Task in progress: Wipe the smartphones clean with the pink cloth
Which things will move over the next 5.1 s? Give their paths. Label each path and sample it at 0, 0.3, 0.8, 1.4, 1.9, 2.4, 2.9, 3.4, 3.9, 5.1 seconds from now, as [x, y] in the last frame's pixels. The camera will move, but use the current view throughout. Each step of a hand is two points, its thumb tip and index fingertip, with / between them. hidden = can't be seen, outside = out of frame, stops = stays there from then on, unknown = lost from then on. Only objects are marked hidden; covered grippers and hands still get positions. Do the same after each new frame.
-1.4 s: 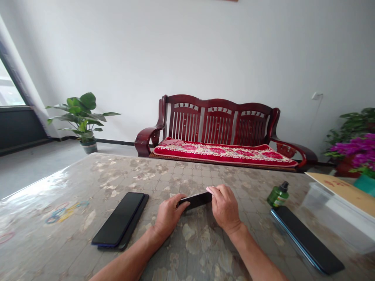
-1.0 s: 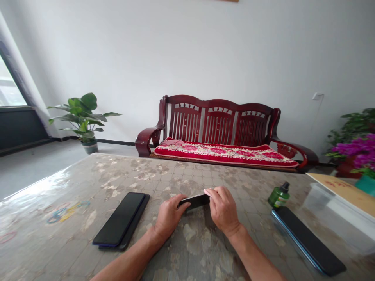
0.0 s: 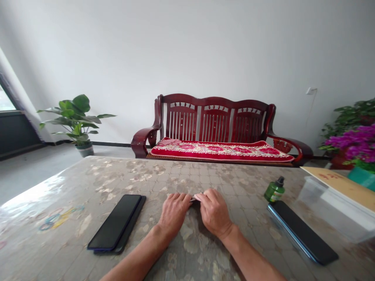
rose-gold smartphone: [193, 201] [193, 198] [195, 194] [196, 191] [195, 194] [193, 197] [189, 195] [202, 209] [202, 218] [200, 220]
small pink cloth: [197, 197] [202, 191] [211, 186] [210, 191] [204, 182] [207, 189] [201, 199] [207, 188] [207, 189] [197, 196]
left hand: [190, 202]/[190, 204] [188, 199]/[188, 198] [184, 196]/[185, 195] [184, 194]/[186, 194] [187, 196]/[186, 201] [188, 196]/[186, 203] [183, 193]/[183, 196] [196, 207]/[199, 204] [197, 217]/[204, 215] [194, 223]/[209, 213]
right hand: [203, 200]/[196, 198] [209, 195]/[201, 190] [213, 188]/[209, 183] [211, 189]/[209, 193] [209, 188]/[204, 182] [207, 193]/[201, 188] [201, 203]/[195, 206] [207, 188]/[205, 190] [206, 190]/[205, 189] [200, 197]/[196, 194]

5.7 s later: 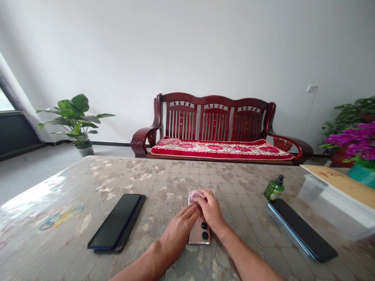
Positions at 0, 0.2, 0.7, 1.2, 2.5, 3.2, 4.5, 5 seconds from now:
small pink cloth: [196, 196] [198, 194] [201, 196] [195, 202] [191, 204] [195, 203] [192, 203] [192, 207]
left hand: [193, 222]/[207, 213] [193, 222]/[205, 215] [193, 218]/[199, 219] [194, 243]/[202, 223] [196, 251]/[200, 226] [195, 249]/[201, 226] [194, 249]/[201, 227] [193, 246]/[201, 225]
right hand: [199, 197]/[195, 194] [199, 194]/[196, 191] [205, 198]/[198, 196] [199, 205]/[191, 203] [195, 206]/[187, 205] [200, 205]/[192, 202] [197, 202]/[192, 202] [195, 206]/[191, 209]

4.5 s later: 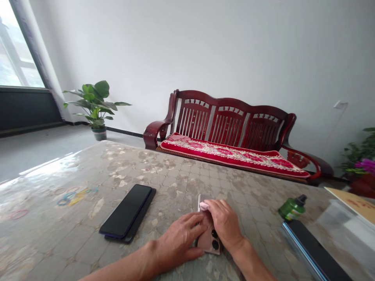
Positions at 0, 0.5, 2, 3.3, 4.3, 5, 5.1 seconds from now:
small pink cloth: [203, 206] [202, 211] [210, 198] [200, 202] [210, 198] stops
right hand: [208, 207]/[203, 205] [206, 211]/[201, 212] [214, 200]/[208, 199] [204, 202]/[199, 207] [211, 199]/[206, 202] stops

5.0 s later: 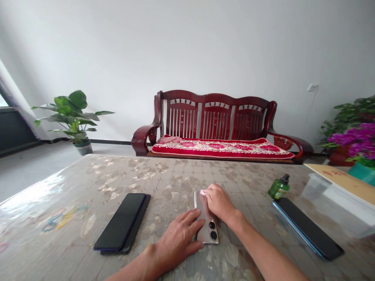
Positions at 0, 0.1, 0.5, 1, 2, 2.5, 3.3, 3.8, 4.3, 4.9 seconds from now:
rose-gold smartphone: [206, 218] [206, 219] [206, 219] [206, 219] [207, 218] [206, 218] [197, 205] [199, 210] stops
small pink cloth: [203, 192] [202, 195] [196, 192] [202, 200] [210, 200] [214, 197] [215, 194] [211, 195] [200, 209] [199, 204]
left hand: [200, 247]/[205, 225] [201, 246]/[206, 224] [201, 246]/[208, 225] [202, 244]/[208, 224] [193, 241]/[208, 228] [189, 221]/[219, 216] [192, 214]/[191, 199] [195, 234]/[202, 213] [193, 232]/[201, 222] [192, 231]/[201, 223]
right hand: [205, 193]/[202, 198] [205, 195]/[202, 200] [199, 193]/[195, 198] [204, 199]/[200, 204] [212, 198]/[208, 201] [215, 195]/[211, 198] [218, 192]/[212, 193] [213, 195]/[209, 196] [203, 209]/[199, 212] [202, 203]/[199, 208]

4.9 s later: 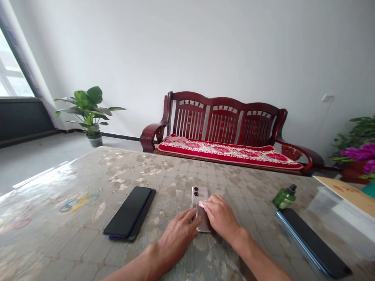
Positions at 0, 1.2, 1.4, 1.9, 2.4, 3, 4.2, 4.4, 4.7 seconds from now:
rose-gold smartphone: [201, 210] [205, 212] [205, 212] [205, 211] [206, 211] [209, 215] [210, 219] stops
small pink cloth: [202, 204] [205, 197] [204, 204] [203, 205] [204, 198] [207, 194] [201, 210] [209, 195] [206, 211]
left hand: [194, 229]/[202, 222] [199, 230]/[205, 229] [199, 229]/[205, 228] [198, 228]/[205, 229] [199, 228]/[206, 227] [200, 230]/[205, 230] [208, 244]/[209, 236] stops
right hand: [205, 203]/[202, 208] [209, 197]/[203, 201] [210, 202]/[202, 206] [208, 203]/[200, 204] [209, 196]/[205, 201] [210, 192]/[208, 197] [206, 208]/[201, 213] [213, 196]/[210, 203] [212, 209]/[207, 215]

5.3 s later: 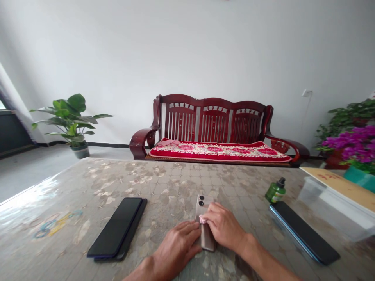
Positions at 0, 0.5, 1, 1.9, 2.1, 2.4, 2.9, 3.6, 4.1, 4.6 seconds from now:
rose-gold smartphone: [206, 223] [205, 223] [205, 224] [205, 224] [205, 224] [205, 224] [203, 219] [203, 218] [204, 215] [205, 215]
small pink cloth: [203, 219] [207, 216] [203, 213] [200, 210] [199, 220] [206, 204] [206, 203] [203, 212] [203, 213] [210, 197]
left hand: [206, 248]/[205, 240] [204, 247]/[205, 240] [204, 248]/[205, 239] [205, 248]/[203, 243] [206, 248]/[202, 243] [205, 248]/[202, 242] [202, 236]/[202, 234] [201, 231]/[203, 231] [200, 234]/[202, 227] [200, 239]/[202, 227]
right hand: [208, 216]/[203, 222] [211, 214]/[205, 218] [207, 212]/[203, 218] [203, 210]/[199, 215] [203, 217]/[199, 223] [209, 204]/[204, 209] [208, 203]/[205, 209] [207, 210]/[203, 216] [208, 210]/[203, 215] [214, 197]/[208, 198]

